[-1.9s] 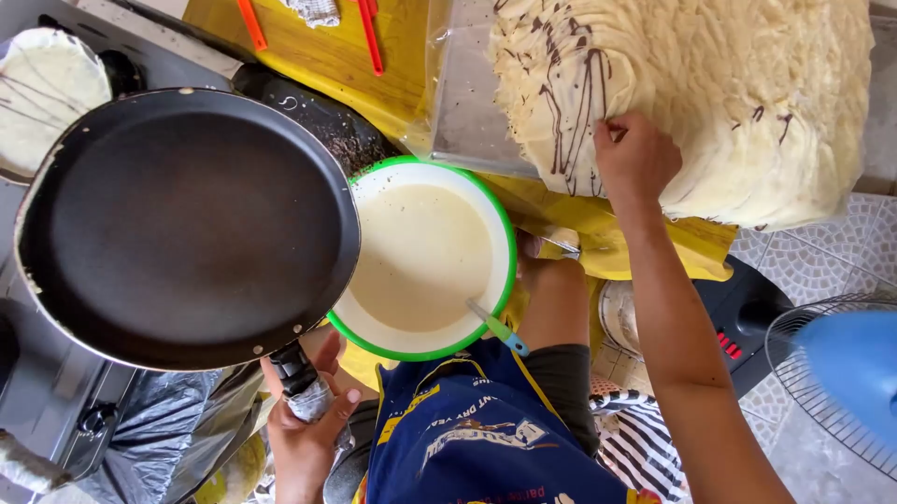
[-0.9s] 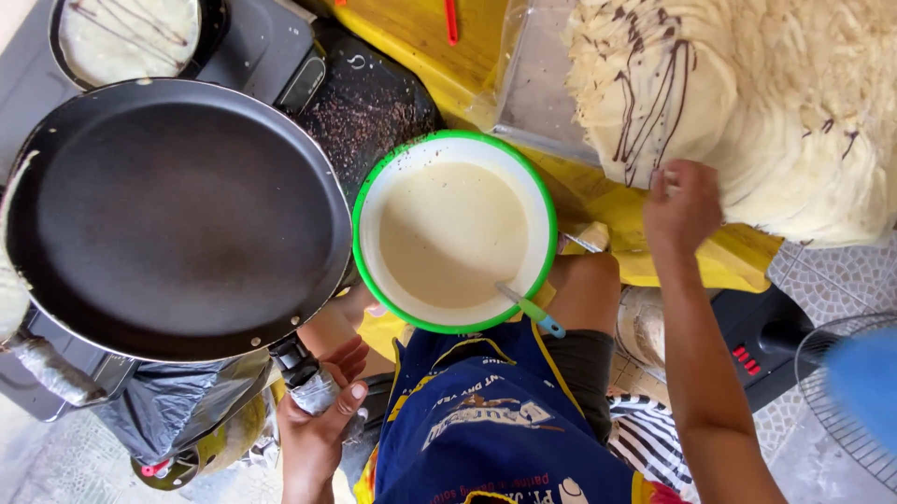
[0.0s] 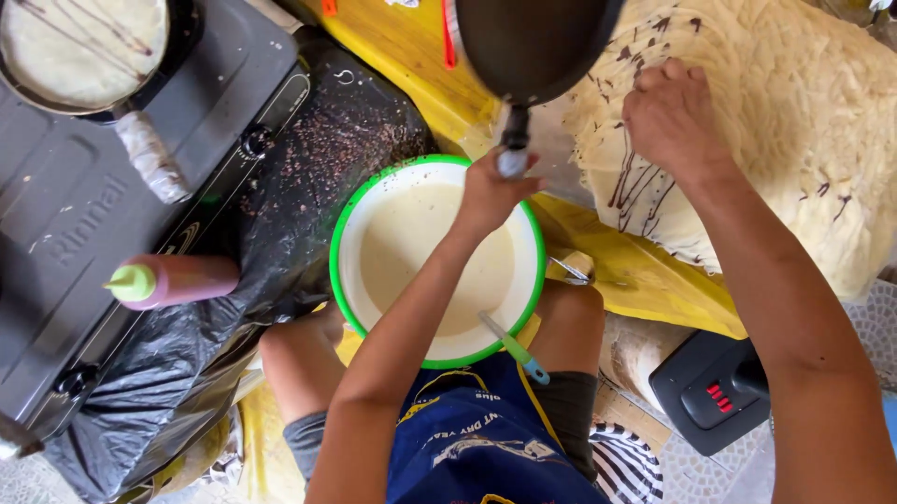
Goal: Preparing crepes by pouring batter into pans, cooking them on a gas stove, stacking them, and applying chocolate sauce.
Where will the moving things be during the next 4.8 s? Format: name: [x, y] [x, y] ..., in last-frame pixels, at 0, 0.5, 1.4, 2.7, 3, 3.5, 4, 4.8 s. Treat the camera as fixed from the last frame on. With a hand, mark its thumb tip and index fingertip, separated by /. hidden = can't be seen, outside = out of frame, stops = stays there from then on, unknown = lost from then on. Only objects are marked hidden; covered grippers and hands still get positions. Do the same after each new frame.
black frying pan with wrapped handle: [537, 35] [597, 12] [421, 132] [110, 412] [342, 309] [402, 313] [40, 391] [385, 266]
purple squeeze bottle with green cap: [179, 279] [179, 279] [179, 279] [193, 264] [421, 363] [490, 358] [228, 281] [187, 278]
ladle with green handle: [512, 346] [512, 346] [512, 346] [512, 346] [512, 346] [512, 346] [509, 332] [506, 311]
crepe with chocolate lines: [652, 175] [650, 168] [665, 146] [658, 165] stops
left hand: [545, 180]/[531, 160] [595, 138]/[588, 114] [477, 320]/[462, 288] [238, 501]/outside [362, 418]/[359, 435] [406, 421]/[399, 426] [228, 498]/[224, 496] [378, 373]/[354, 375]
right hand: [631, 118]/[632, 122] [628, 112]/[627, 113] [627, 208]/[627, 202] [178, 268]/[192, 215] [405, 397]/[393, 325] [468, 367]/[477, 314] [224, 308]/[238, 237] [546, 315]/[542, 315]

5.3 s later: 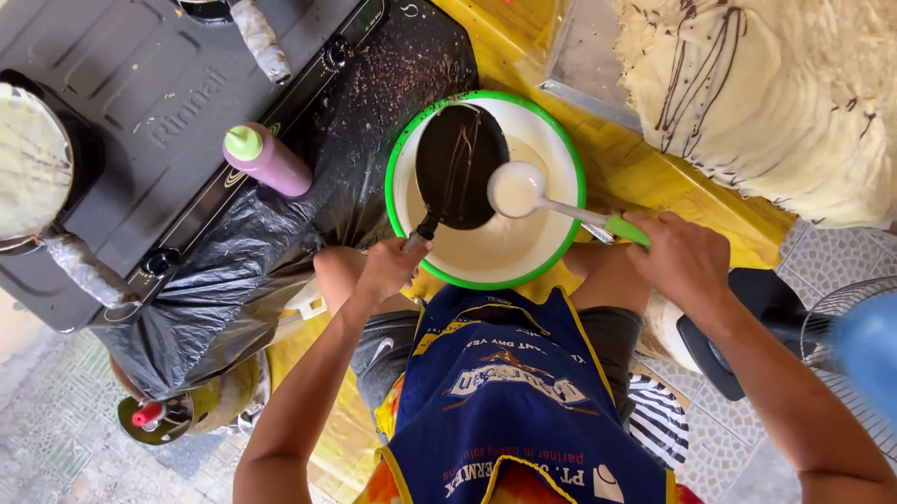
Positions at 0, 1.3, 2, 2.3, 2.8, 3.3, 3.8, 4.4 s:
black frying pan with wrapped handle: [461, 167] [495, 162] [508, 180] [523, 185] [460, 169] [475, 195] [481, 190] [498, 171]
ladle with green handle: [582, 214] [544, 180] [603, 165] [591, 168] [581, 214] [541, 261] [529, 263] [558, 276]
left hand: [431, 246]/[415, 267] [461, 229]/[461, 254] [474, 286]/[469, 298] [492, 302]/[486, 308] [442, 269]/[409, 275] [406, 270]/[403, 279] [403, 272]/[408, 275] [354, 262]/[351, 263]
right hand: [631, 249]/[634, 228] [600, 227]/[591, 196] [643, 235]/[650, 198] [633, 228]/[635, 198] [617, 257]/[619, 236] [563, 272]/[554, 266] [525, 272]/[535, 251] [45, 265]/[73, 277]

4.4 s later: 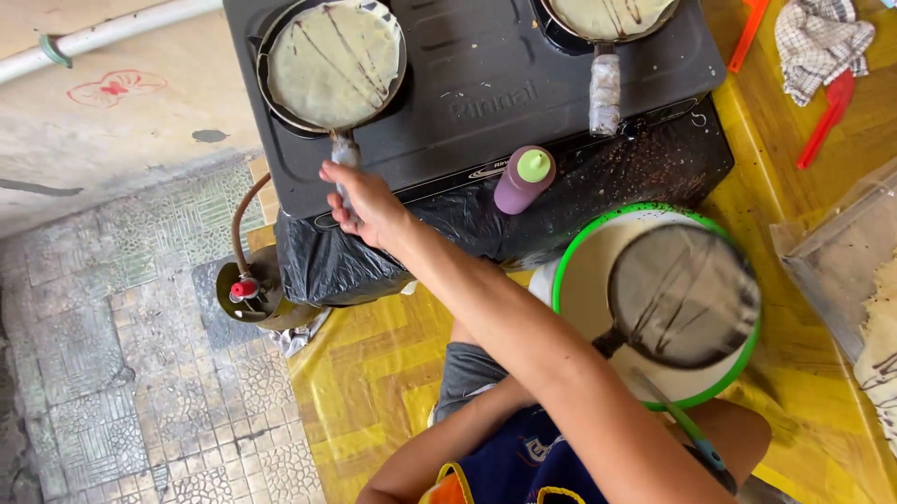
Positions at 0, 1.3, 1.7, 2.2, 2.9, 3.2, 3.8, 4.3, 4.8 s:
black frying pan with wrapped handle: [683, 295] [312, 80] stops
black frying pan with wrapped handle: [334, 63] outside outside outside [826, 238] [570, 230] [361, 229] [619, 303] [644, 314]
purple squeeze bottle with green cap: [524, 179] [524, 179] [524, 179] [524, 179] [524, 179] [523, 180] [519, 183] [700, 395] [741, 448]
crepe with chocolate lines: [334, 63] hidden hidden hidden outside stops
left hand: [507, 289]/[501, 287] [439, 333]/[444, 396] [512, 375]/[500, 427] [404, 229]/[342, 221] [398, 223]/[424, 215] [639, 443]/[626, 395] [409, 366]/[415, 378] [561, 394]/[547, 410] [579, 402]/[565, 417]
right hand: [325, 161]/[322, 174] outside [884, 488]/outside outside/[879, 474] [752, 425]/[724, 393] [655, 389]/[585, 406] [490, 189]/[540, 160] [648, 405]/[675, 358] [695, 444]/[722, 405]

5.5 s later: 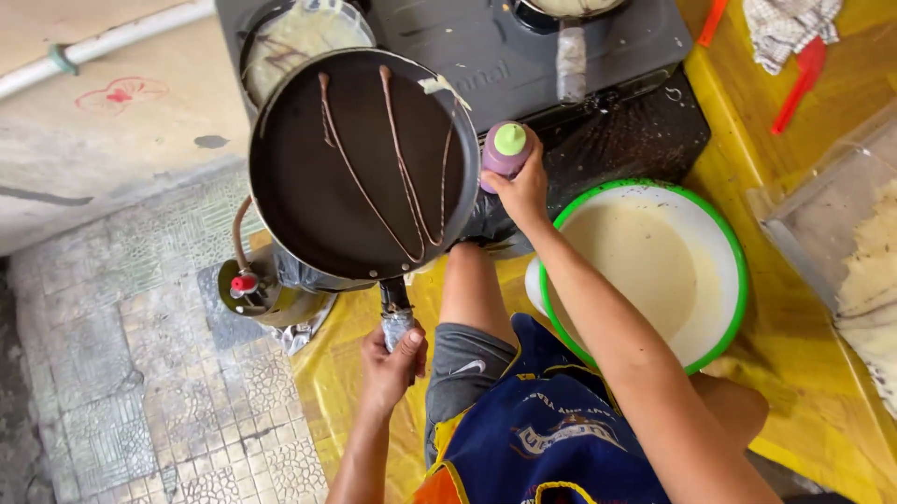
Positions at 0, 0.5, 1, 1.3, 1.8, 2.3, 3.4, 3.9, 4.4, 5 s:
black frying pan with wrapped handle: [364, 164] [608, 261] [625, 247] [651, 261] [641, 235] [694, 214] [734, 297] [666, 253] [677, 290] [657, 261]
ladle with green handle: [677, 382] [672, 375] [760, 374] [753, 350] [794, 304] [784, 329] [832, 349] [759, 373] [663, 371] [674, 389]
left hand: [421, 327]/[419, 338] [540, 345]/[522, 373] [547, 303]/[516, 309] [578, 305]/[560, 326] [568, 290]/[558, 317] [620, 312]/[611, 332] [620, 358]/[598, 371] [579, 318]/[546, 309] [565, 304]/[554, 287] [560, 298]/[546, 302]
right hand: [483, 173]/[527, 128] [667, 367]/[679, 360] [827, 448]/[810, 402] [800, 428]/[804, 393] [829, 387]/[828, 353] [836, 421]/[826, 388] [852, 464]/[877, 424] [782, 448]/[793, 423] [677, 398]/[667, 381] [735, 324]/[732, 305]

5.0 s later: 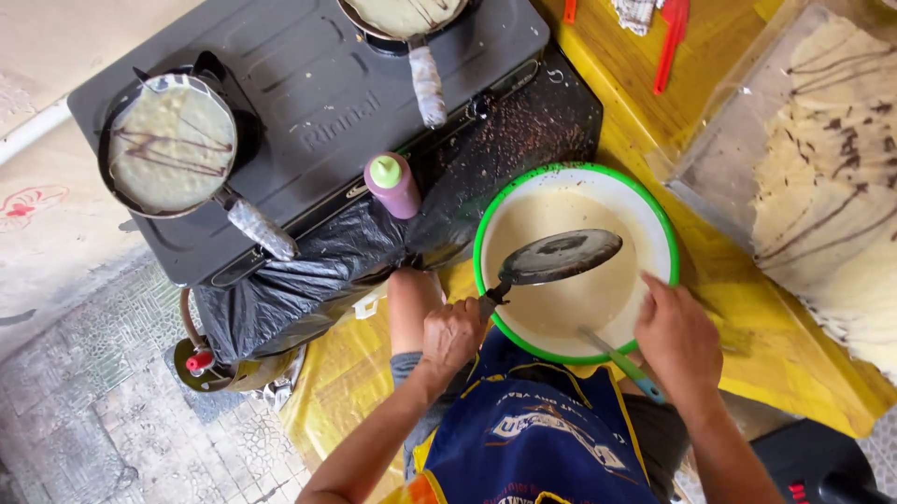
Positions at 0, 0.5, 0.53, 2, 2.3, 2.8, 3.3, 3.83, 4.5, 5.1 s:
black frying pan with wrapped handle: [561, 256] [550, 244] [551, 228] [399, 8] stops
black frying pan with wrapped handle: [404, 10] outside outside outside [888, 32] [576, 74] [202, 218] [502, 254] [554, 257] [224, 246]
purple squeeze bottle with green cap: [392, 185] [392, 185] [392, 185] [392, 185] [392, 185] [392, 185] [394, 189] [598, 315] [672, 357] [402, 184]
ladle with green handle: [624, 364] [624, 364] [624, 364] [624, 364] [624, 364] [624, 364] [624, 364] [624, 364] [624, 364] [631, 343]
crepe with chocolate lines: [404, 10] outside outside [860, 82] stops
left hand: [486, 310]/[473, 318] [510, 320]/[499, 340] [508, 305]/[500, 328] [470, 258]/[510, 289] [564, 274]/[575, 295] [593, 279]/[575, 257] [323, 358]/[317, 353] [484, 366]/[471, 374] [522, 366]/[500, 373] [355, 383]/[339, 382]
right hand: [647, 298]/[644, 279] [409, 58]/[403, 68] [416, 50]/[409, 61] outside outside [616, 236]/[565, 287] [379, 230]/[408, 164] [559, 335]/[585, 271] [638, 364]/[664, 322] [401, 236]/[440, 166]

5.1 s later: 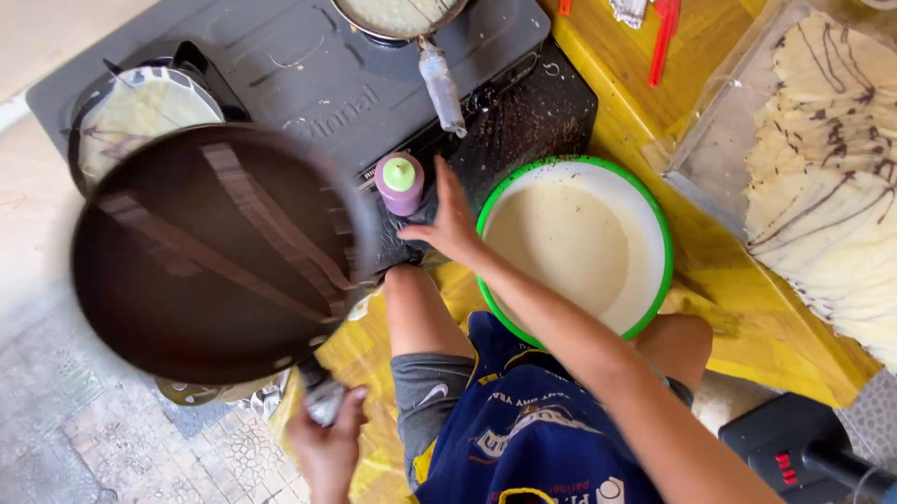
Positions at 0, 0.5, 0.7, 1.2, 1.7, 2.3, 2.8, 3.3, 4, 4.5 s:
black frying pan with wrapped handle: [217, 252] [545, 245] [557, 238] [583, 232] [563, 224] [611, 253] [628, 259] [661, 268] [598, 248] [563, 240]
ladle with green handle: [636, 332] [637, 314] [687, 311] [685, 296] [724, 273] [709, 288] [734, 281] [751, 282] [635, 342] [613, 343]
left hand: [362, 388]/[345, 388] [506, 334]/[477, 350] [500, 316]/[469, 319] [531, 298]/[512, 317] [526, 319]/[524, 334] [558, 300]/[539, 319] [556, 341]/[535, 351] [570, 357]/[556, 359] [498, 316]/[480, 321] [506, 321]/[490, 320]
right hand: [399, 233]/[438, 160] [664, 339]/[665, 346] [725, 340]/[728, 346] [727, 356]/[728, 323] [757, 329]/[758, 299] [736, 356]/[744, 322] [738, 350]/[757, 323] [764, 350]/[774, 323] [646, 363]/[635, 344] [613, 357]/[626, 335]

